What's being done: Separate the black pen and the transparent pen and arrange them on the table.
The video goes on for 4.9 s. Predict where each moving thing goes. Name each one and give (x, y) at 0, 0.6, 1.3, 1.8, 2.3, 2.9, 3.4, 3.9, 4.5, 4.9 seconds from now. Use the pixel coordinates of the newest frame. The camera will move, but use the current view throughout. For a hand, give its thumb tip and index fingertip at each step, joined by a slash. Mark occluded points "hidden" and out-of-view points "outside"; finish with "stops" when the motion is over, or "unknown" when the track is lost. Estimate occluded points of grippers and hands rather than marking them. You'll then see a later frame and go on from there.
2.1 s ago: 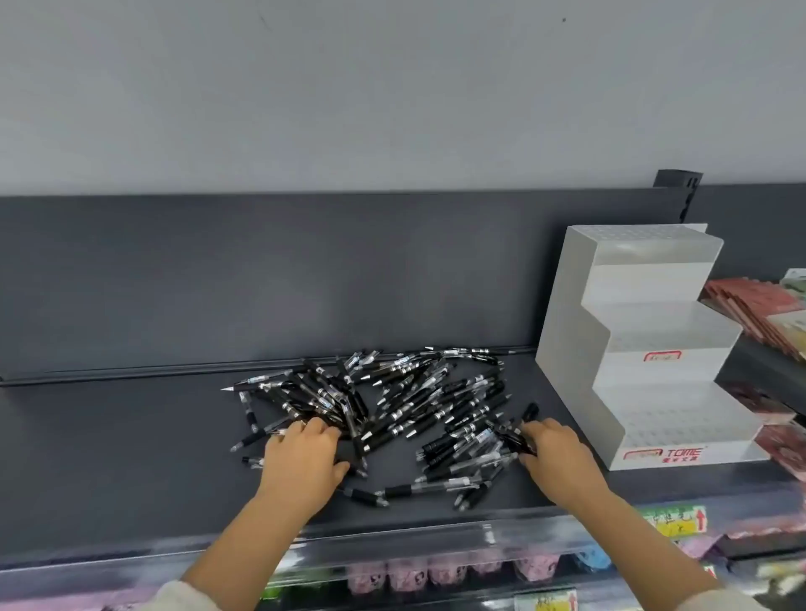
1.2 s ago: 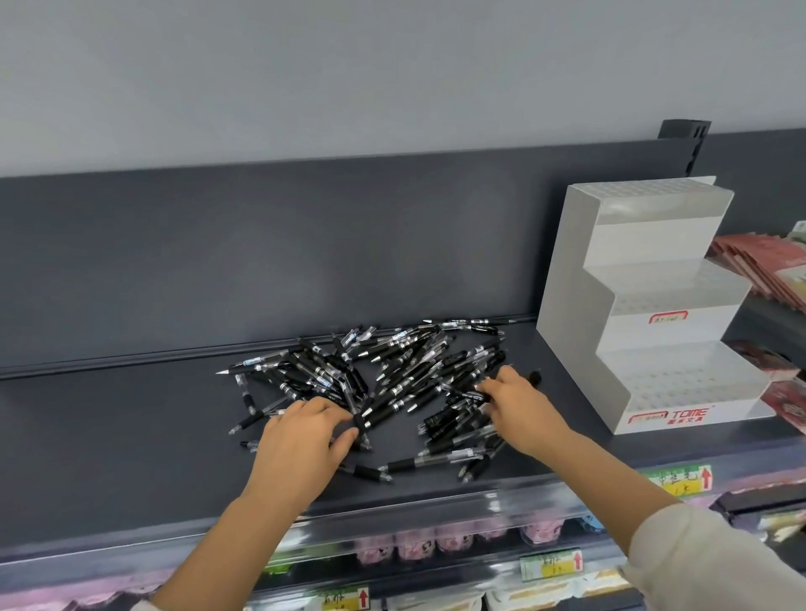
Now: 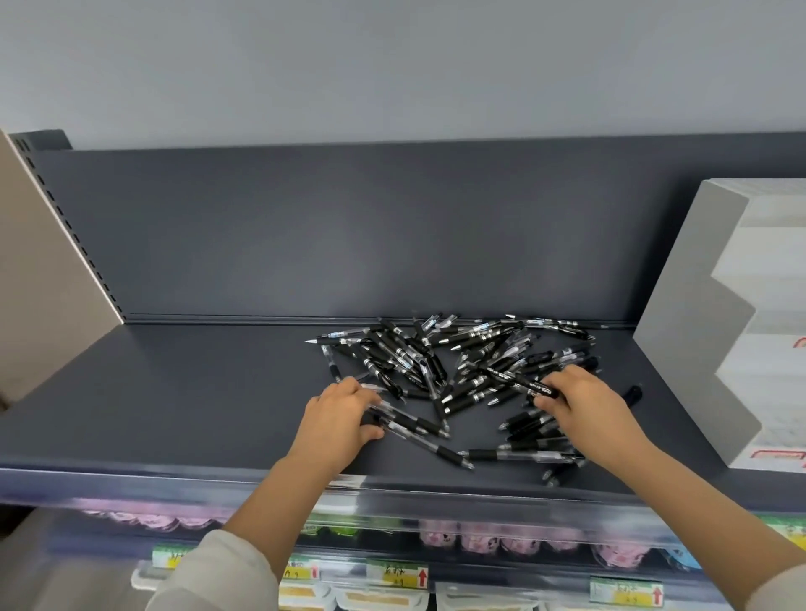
transparent pen with black grip: (332, 365) (326, 359) (304, 363) (312, 370) (310, 353) (277, 369) (268, 366) (257, 370) (231, 385) (222, 390)
transparent pen with black grip: (435, 397) (435, 397) (435, 397) (435, 397) (435, 397) (435, 397) (435, 401) (394, 387) (272, 395) (248, 397)
black pen with silver bands: (524, 383) (470, 370) (457, 365) (451, 374) (458, 371) (433, 332) (420, 349) (371, 338) (252, 349) (231, 344)
black pen with silver bands: hidden hidden hidden hidden hidden (422, 315) (397, 320) (370, 326) (257, 342) (239, 336)
left hand: (383, 422)/(382, 391) (332, 363)/(313, 392) (297, 374)/(288, 398) (299, 378)/(298, 401) (289, 373)/(298, 379) (257, 391)/(254, 393) (267, 385)/(257, 378) (254, 387)/(254, 388) (236, 389)/(239, 387) (228, 366)/(236, 369)
right hand: (535, 389)/(541, 393) (482, 381)/(491, 392) (470, 381)/(477, 386) (463, 386)/(471, 391) (470, 382)/(470, 383) (437, 346)/(444, 338) (412, 373)/(438, 359) (388, 357)/(410, 371) (273, 369)/(286, 377) (251, 357)/(263, 373)

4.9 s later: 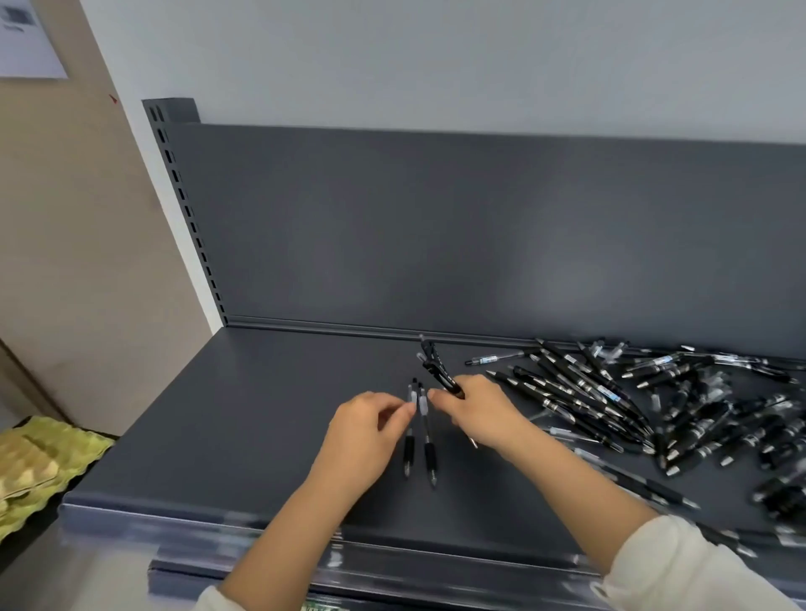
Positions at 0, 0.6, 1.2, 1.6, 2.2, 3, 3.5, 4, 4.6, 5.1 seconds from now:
black pen with silver bands: (443, 380) (413, 394) (399, 375) (314, 382) (324, 384) (287, 421) stops
black pen with silver bands: (441, 368) (473, 397) (416, 368) (323, 372) (331, 382) (307, 429) stops
transparent pen with black grip: (511, 425) (511, 425) (511, 425) (511, 425) (511, 425) (529, 418) (510, 418) (521, 399) (394, 387) (388, 422)
transparent pen with black grip: (667, 516) (667, 516) (667, 516) (667, 516) (667, 516) (632, 500) (637, 485) (595, 453) (519, 429) (441, 422)
left hand: (411, 400)/(412, 402) (416, 361)/(421, 348) (418, 364)/(427, 366) (313, 326)/(319, 340) (329, 387)/(309, 376) (535, 443)/(524, 406) (495, 422)/(499, 412) (496, 378)/(502, 371) (375, 395)/(381, 390) (390, 448)/(388, 431)
right hand: (427, 388)/(443, 409) (435, 381)/(427, 395) (414, 389)/(401, 378) (509, 421)/(504, 386) (593, 481)/(588, 462) (641, 506)/(645, 489) (658, 495)/(646, 481) (602, 456)/(595, 450) (524, 436)/(521, 429) (435, 422)/(446, 412)

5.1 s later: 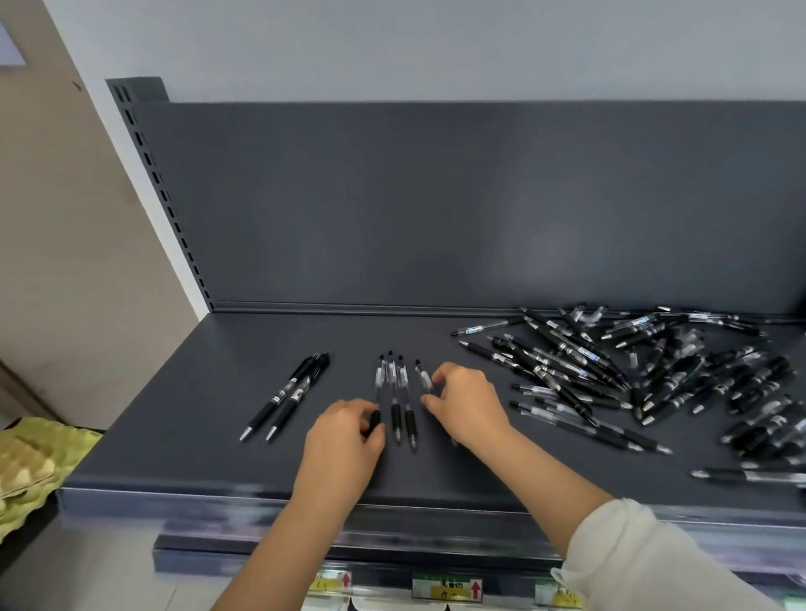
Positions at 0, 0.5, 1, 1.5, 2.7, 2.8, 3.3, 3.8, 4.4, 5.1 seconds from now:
transparent pen with black grip: (428, 388) (445, 392) stops
black pen with silver bands: (494, 358) (494, 358) (494, 358) (485, 362) (291, 380) (268, 377) (246, 397) (246, 394) (269, 394) (269, 394)
black pen with silver bands: hidden hidden (563, 376) (564, 353) (397, 357) (386, 374) (309, 402) (293, 397) stops
left hand: (380, 416)/(378, 401) (394, 407)/(390, 390) (523, 404)/(525, 378) (477, 363)/(479, 357) (284, 397)/(280, 383) (262, 392)/(259, 379) (243, 399)/(246, 396) (252, 394)/(245, 384) (420, 367)/(412, 358) (549, 412)/(546, 386)
right hand: (424, 390)/(434, 380) (489, 382)/(490, 364) (581, 389)/(576, 375) (556, 360)/(553, 336) (426, 334)/(430, 336) (403, 339)/(405, 342) (335, 373)/(338, 366) (331, 364)/(312, 346) (543, 372)/(528, 358) (602, 401)/(599, 388)

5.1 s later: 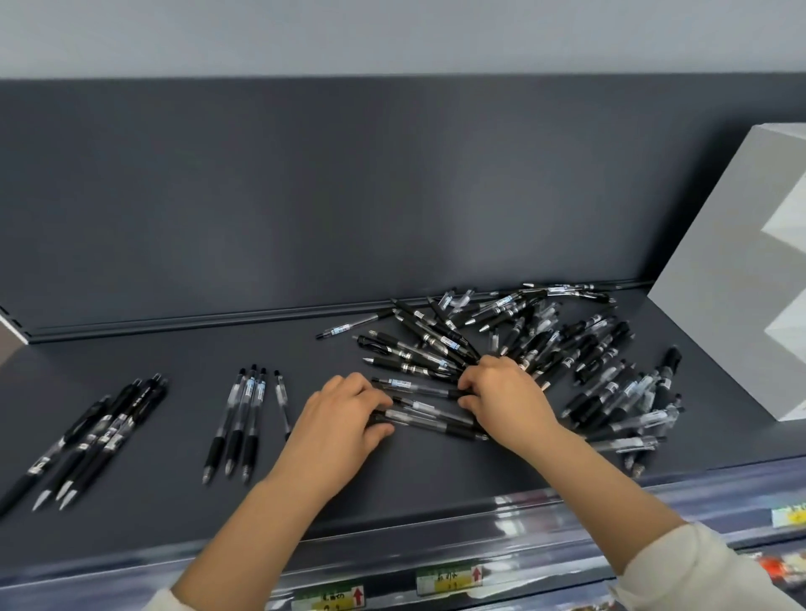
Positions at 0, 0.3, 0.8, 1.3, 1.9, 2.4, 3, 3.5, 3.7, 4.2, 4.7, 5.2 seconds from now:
transparent pen with black grip: (431, 425) (430, 423) (428, 428) (353, 399) (266, 426) stops
transparent pen with black grip: (441, 413) (441, 413) (442, 420) (403, 387) (290, 427) stops
transparent pen with black grip: (424, 389) (439, 391) (443, 406) (416, 381) (308, 400) (330, 379) (316, 410) stops
black pen with silver bands: (413, 369) (413, 369) (413, 369) (413, 369) (413, 369) (413, 369) (413, 369) (427, 372) (429, 380) (396, 412) (341, 356) (168, 388)
black pen with silver bands: hidden hidden hidden hidden hidden (399, 353) (399, 353) (399, 353) (399, 353) (410, 357) (414, 355) (318, 349)
left hand: (398, 414)/(399, 386) (382, 412)/(383, 381) (384, 415)/(385, 408) (309, 367)/(313, 355) (265, 369)/(252, 394) (272, 365)/(273, 360) (316, 355)/(318, 352) (403, 375)/(409, 348) (411, 368)/(418, 350) (376, 388)/(387, 379) (324, 365)/(333, 352) (148, 416)/(153, 415)
right hand: (457, 392)/(458, 378) (478, 397)/(481, 390) (471, 424)/(471, 419) (433, 407)/(435, 403) (307, 415)/(315, 431) (336, 392)/(342, 417) (374, 391)/(373, 371) (511, 380)/(503, 359) (533, 381)/(521, 362) (450, 370)/(441, 356) (427, 366)/(439, 362) (331, 344)/(337, 347)

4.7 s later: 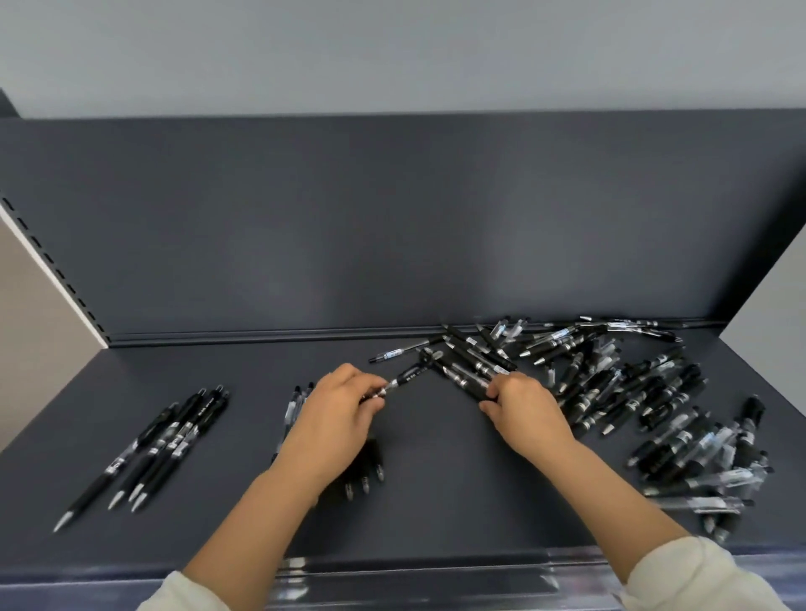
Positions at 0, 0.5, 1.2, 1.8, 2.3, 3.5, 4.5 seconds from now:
black pen with silver bands: (397, 382) (233, 401) (162, 433) (173, 426) (155, 447) stops
black pen with silver bands: (466, 384) (374, 373) (210, 433) (201, 450) stops
transparent pen with black grip: (453, 378) (453, 378) (453, 378) (453, 378) (453, 378) (428, 404) (313, 407)
black pen with silver bands: hidden hidden hidden (548, 432) hidden (591, 427) (434, 376)
left hand: (380, 390)/(388, 377) (214, 427)/(218, 426) (141, 448)/(146, 425) (156, 425)/(163, 411) (379, 405)/(385, 396) (453, 421)/(443, 386) (292, 359)/(296, 378)
right hand: (480, 398)/(491, 393) (389, 370)/(394, 373) (203, 474)/(198, 464) (236, 458)/(218, 435) (534, 444)/(520, 417) (592, 414)/(585, 399) (448, 385)/(437, 368)

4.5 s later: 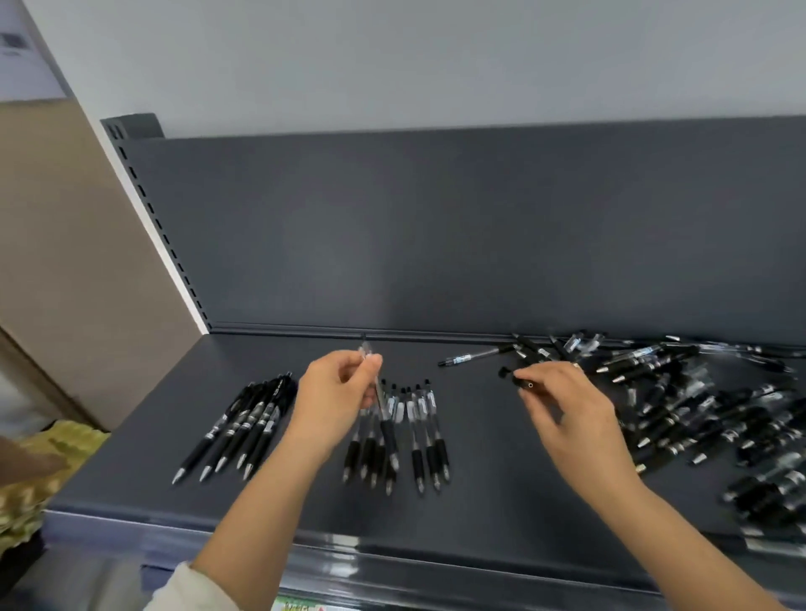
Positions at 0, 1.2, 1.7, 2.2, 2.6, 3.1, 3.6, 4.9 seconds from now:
transparent pen with black grip: (380, 403) hidden hidden (405, 447) stops
black pen with silver bands: (520, 380) (475, 389) (432, 370) (238, 386) (193, 408) (193, 398) (228, 387) hidden
black pen with silver bands: (564, 388) (564, 388) (554, 387) (416, 351) (299, 407) (296, 429) stops
transparent pen with black grip: hidden (782, 549) hidden hidden hidden hidden hidden outside
left hand: (375, 354)/(377, 372) (468, 386)/(475, 378) (421, 384)/(423, 369) (249, 405)/(249, 382) (222, 423)/(230, 404) (241, 409)/(239, 397) (260, 397)/(257, 383) (801, 564)/(784, 513)
right hand: (525, 393)/(514, 375) (500, 427)/(505, 409) (581, 407)/(591, 398) (441, 341)/(445, 342) (315, 373)/(318, 377) (277, 379)/(302, 381) (326, 368)/(333, 358) outside

